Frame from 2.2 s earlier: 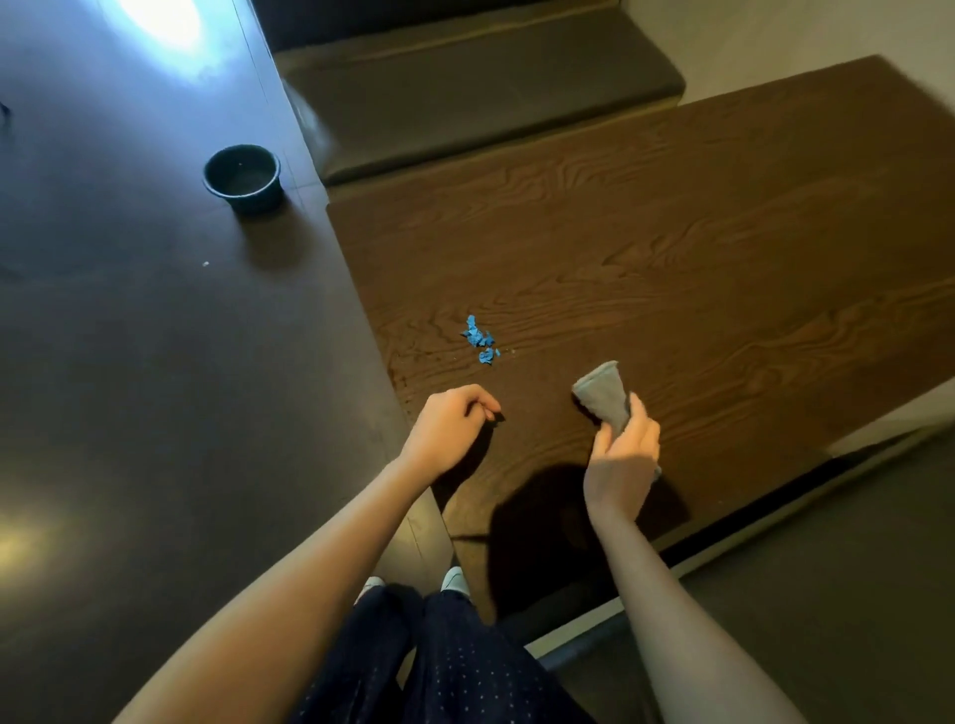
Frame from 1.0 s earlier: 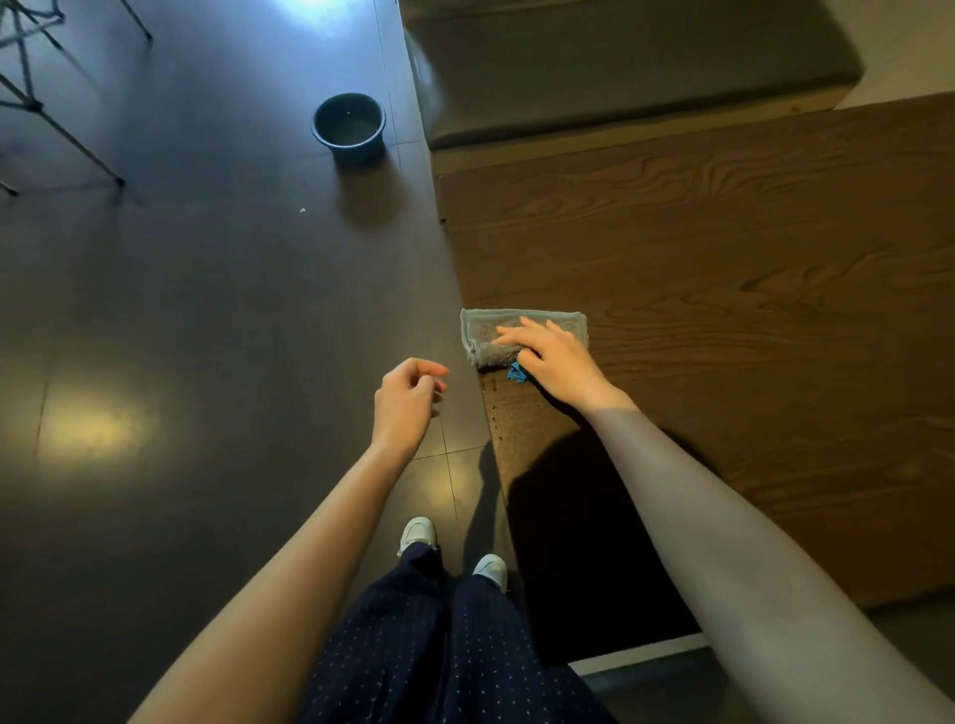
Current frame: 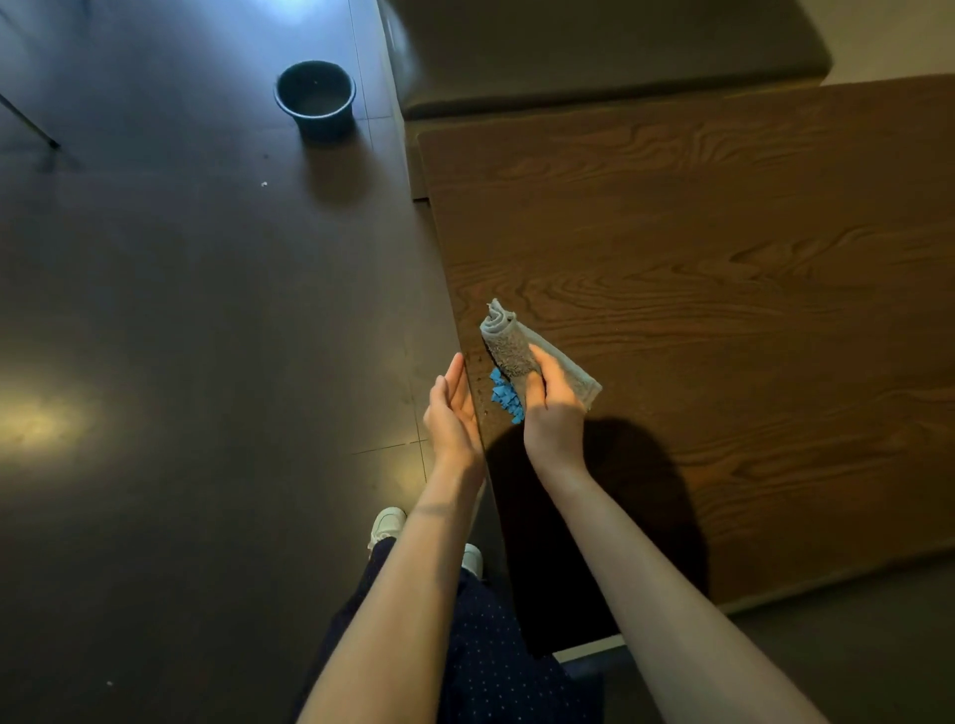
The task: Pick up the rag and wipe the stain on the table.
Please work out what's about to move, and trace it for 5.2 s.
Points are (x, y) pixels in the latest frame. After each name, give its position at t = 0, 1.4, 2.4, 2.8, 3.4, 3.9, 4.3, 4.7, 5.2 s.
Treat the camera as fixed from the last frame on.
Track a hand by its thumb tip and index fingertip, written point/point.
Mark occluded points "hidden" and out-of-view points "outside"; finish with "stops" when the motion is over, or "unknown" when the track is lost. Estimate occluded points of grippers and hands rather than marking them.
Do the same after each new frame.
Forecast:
gray rag: (527, 355) (450, 375) (500, 356) (505, 362) (505, 365) (477, 353) (466, 330) (400, 276) (209, 179)
pile of blue scraps: (506, 396) (454, 428) (451, 415) (454, 409) (459, 420) (428, 381) (343, 332) (230, 267) (20, 145)
left hand: (444, 379)/(466, 357) (436, 396)/(458, 378) (434, 389)/(440, 376) (425, 387)/(445, 389) (441, 386)/(451, 389) (408, 355)/(425, 335) (371, 316)/(385, 317) (337, 218)/(332, 291) (109, 136)/(75, 131)
right hand: (531, 372)/(528, 344) (475, 385)/(458, 370) (518, 360)/(501, 345) (530, 361)/(514, 343) (531, 364)/(514, 345) (504, 344)/(489, 329) (491, 313)/(469, 305) (427, 249)/(402, 244) (236, 150)/(221, 144)

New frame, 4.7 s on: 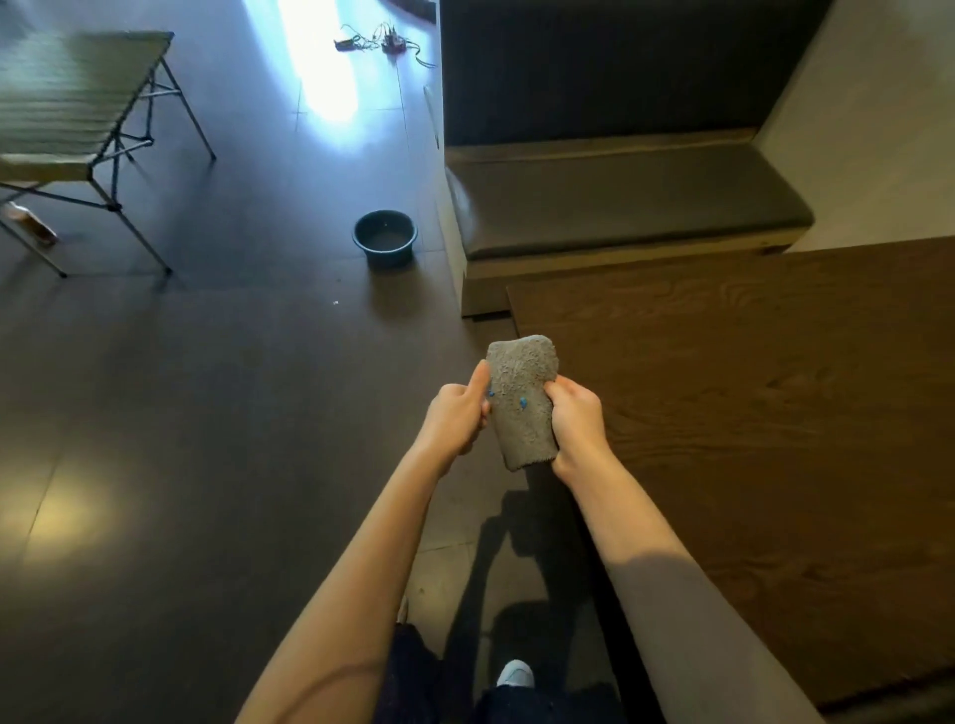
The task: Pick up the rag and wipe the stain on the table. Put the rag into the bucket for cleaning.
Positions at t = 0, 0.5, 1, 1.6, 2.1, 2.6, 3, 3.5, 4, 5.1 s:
gray rag: (522, 397) (398, 329) (399, 333) (528, 484) outside outside hidden outside outside (189, 632)
pile of blue scraps: (411, 390) (319, 320) hidden hidden (356, 662) outside outside outside hidden hidden
left hand: (487, 359)/(486, 410) (344, 304)/(335, 306) (378, 311)/(374, 334) (506, 445)/(483, 460) (405, 654)/(402, 682) outside outside outside outside (175, 609)/(215, 602)
right hand: (544, 379)/(524, 374) (422, 312)/(408, 307) (426, 322)/(409, 312) (557, 486)/(546, 471) outside outside unknown

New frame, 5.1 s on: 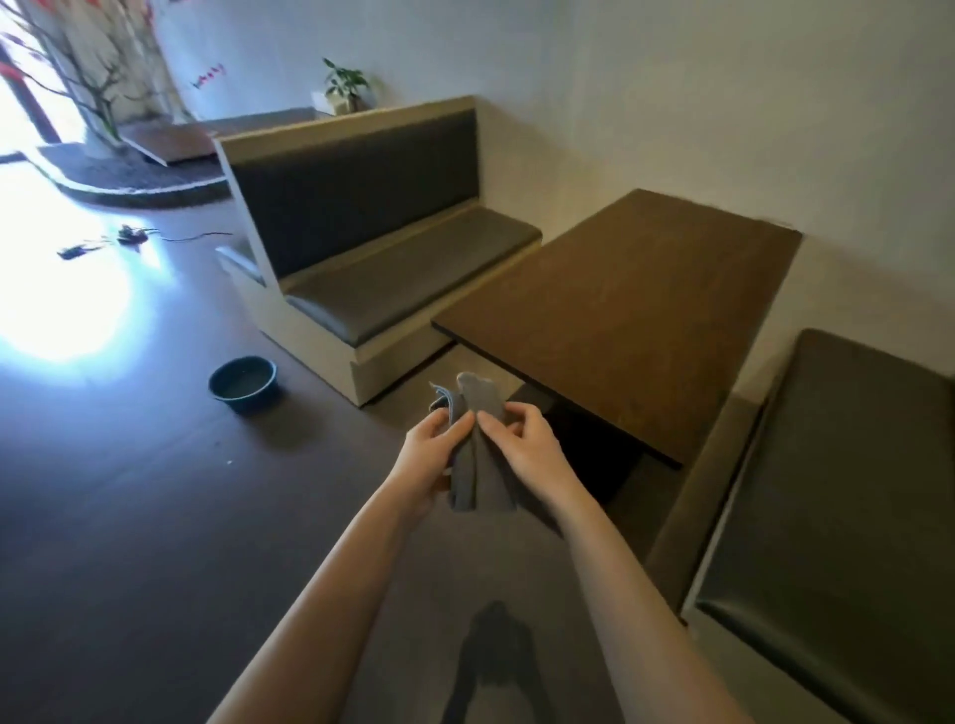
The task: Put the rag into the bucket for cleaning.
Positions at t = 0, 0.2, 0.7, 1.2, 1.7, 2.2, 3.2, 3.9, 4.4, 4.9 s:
gray rag: (477, 445) (366, 372) (284, 300) (214, 268) (139, 230) (142, 214) (153, 250) (230, 344) (249, 376) (247, 373)
single blue scrap: hidden hidden (299, 299) (224, 262) hidden hidden hidden hidden hidden hidden
left hand: (475, 415)/(482, 416) (366, 354)/(379, 355) (259, 296)/(263, 296) (185, 266)/(172, 272) (141, 227)/(136, 222) (121, 238)/(129, 244) (165, 290)/(164, 281) (218, 340)/(221, 340) (236, 375)/(244, 376) (238, 374)/(244, 374)
right hand: (476, 413)/(501, 407) (354, 368)/(386, 355) (309, 285)/(301, 291) (225, 247)/(224, 256) (148, 224)/(149, 233) (150, 204)/(153, 212) (150, 235)/(148, 243) (251, 349)/(259, 340) (263, 380)/(268, 370) (262, 373)/(267, 371)

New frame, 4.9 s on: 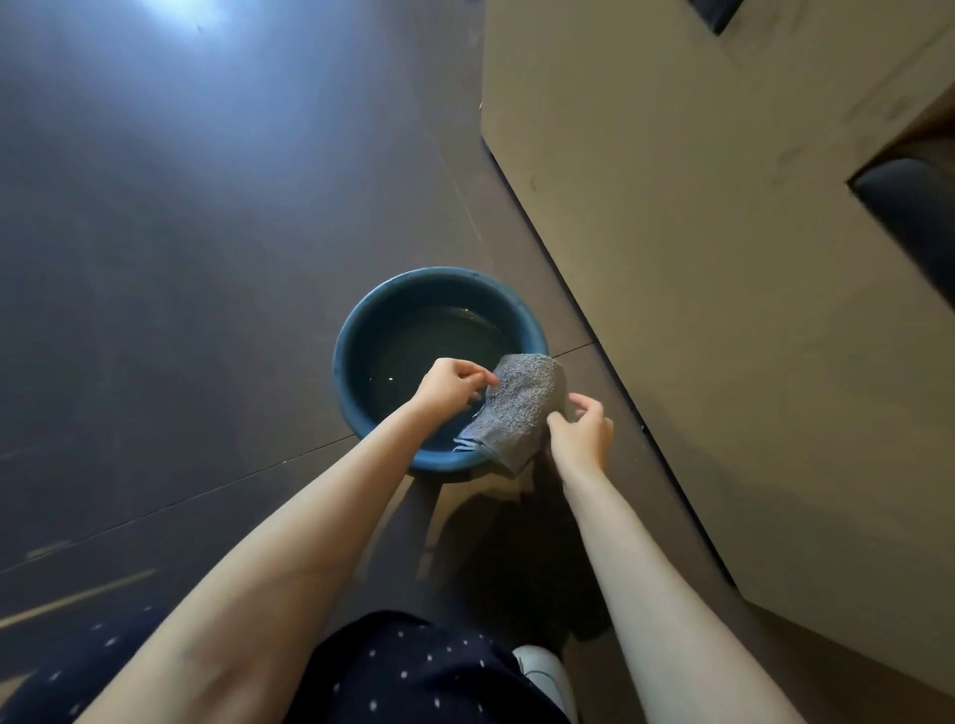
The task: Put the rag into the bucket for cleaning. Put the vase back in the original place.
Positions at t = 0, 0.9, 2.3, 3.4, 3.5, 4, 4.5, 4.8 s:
gray rag: (516, 409) (546, 384) stops

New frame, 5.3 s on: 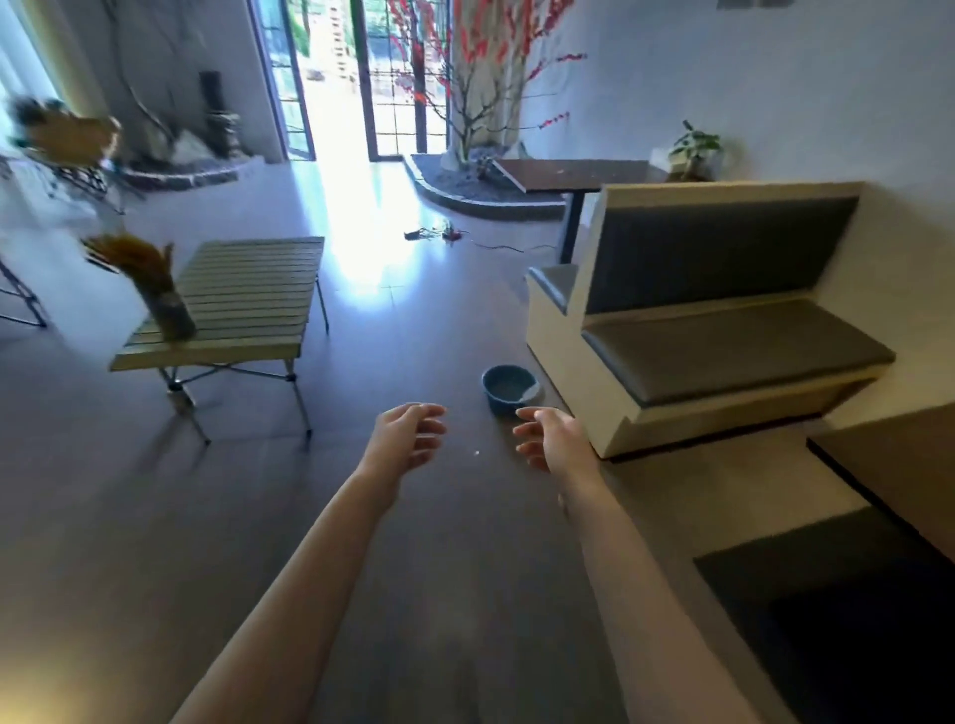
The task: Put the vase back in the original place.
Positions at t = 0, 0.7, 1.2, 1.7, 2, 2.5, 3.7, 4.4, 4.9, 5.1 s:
woven vase with dried wheat: (161, 299) (161, 299) (161, 299) (161, 299) (161, 299) (134, 299) (215, 163) (395, 179) (541, 221) (621, 229)
left hand: (428, 410)/(447, 414) (246, 279)/(263, 277) (157, 256)/(172, 254) (119, 257)/(123, 260) (126, 271)/(116, 279) (144, 299)/(124, 305) (193, 160)/(191, 159) (360, 178)/(377, 179) (508, 230)/(525, 227) (582, 228)/(603, 236)
right hand: (541, 414)/(516, 416) (329, 260)/(315, 266) (235, 236)/(225, 243) (179, 244)/(184, 244) (169, 265)/(176, 260) (156, 303)/(157, 293) (201, 177)/(226, 163) (361, 193)/(400, 182) (499, 233)/(531, 219) (577, 240)/(626, 239)

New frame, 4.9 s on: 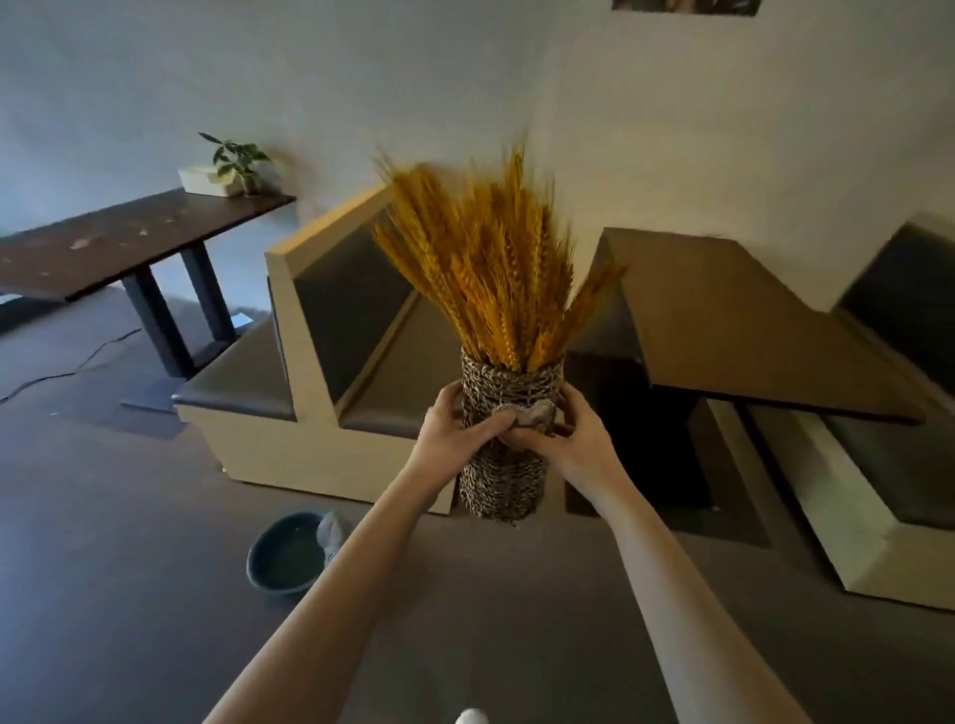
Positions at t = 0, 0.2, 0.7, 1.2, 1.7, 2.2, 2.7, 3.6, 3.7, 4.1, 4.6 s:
woven vase with dried wheat: (509, 367) (579, 313) (646, 224) (660, 192) (656, 183) (664, 174) (676, 178) (677, 197) (677, 199) (679, 201) (675, 184)
left hand: (512, 417)/(473, 386) (590, 349)/(545, 334) (642, 244)/(623, 234) (655, 209)/(639, 204) (651, 196)/(643, 191) (661, 185)/(654, 181) (673, 186)/(667, 185) (672, 204)/(670, 202) (672, 205)/(670, 203) (674, 205)/(670, 209) (662, 185)/(662, 190)
right hand: (506, 434)/(532, 380) (572, 363)/(599, 327) (638, 254)/(665, 238) (652, 215)/(669, 200) (647, 199)/(668, 189) (656, 182)/(675, 179) (671, 190)/(686, 178) (673, 208)/(686, 202) (673, 208)/(686, 202) (674, 209)/(689, 205) (684, 190)/(686, 194)

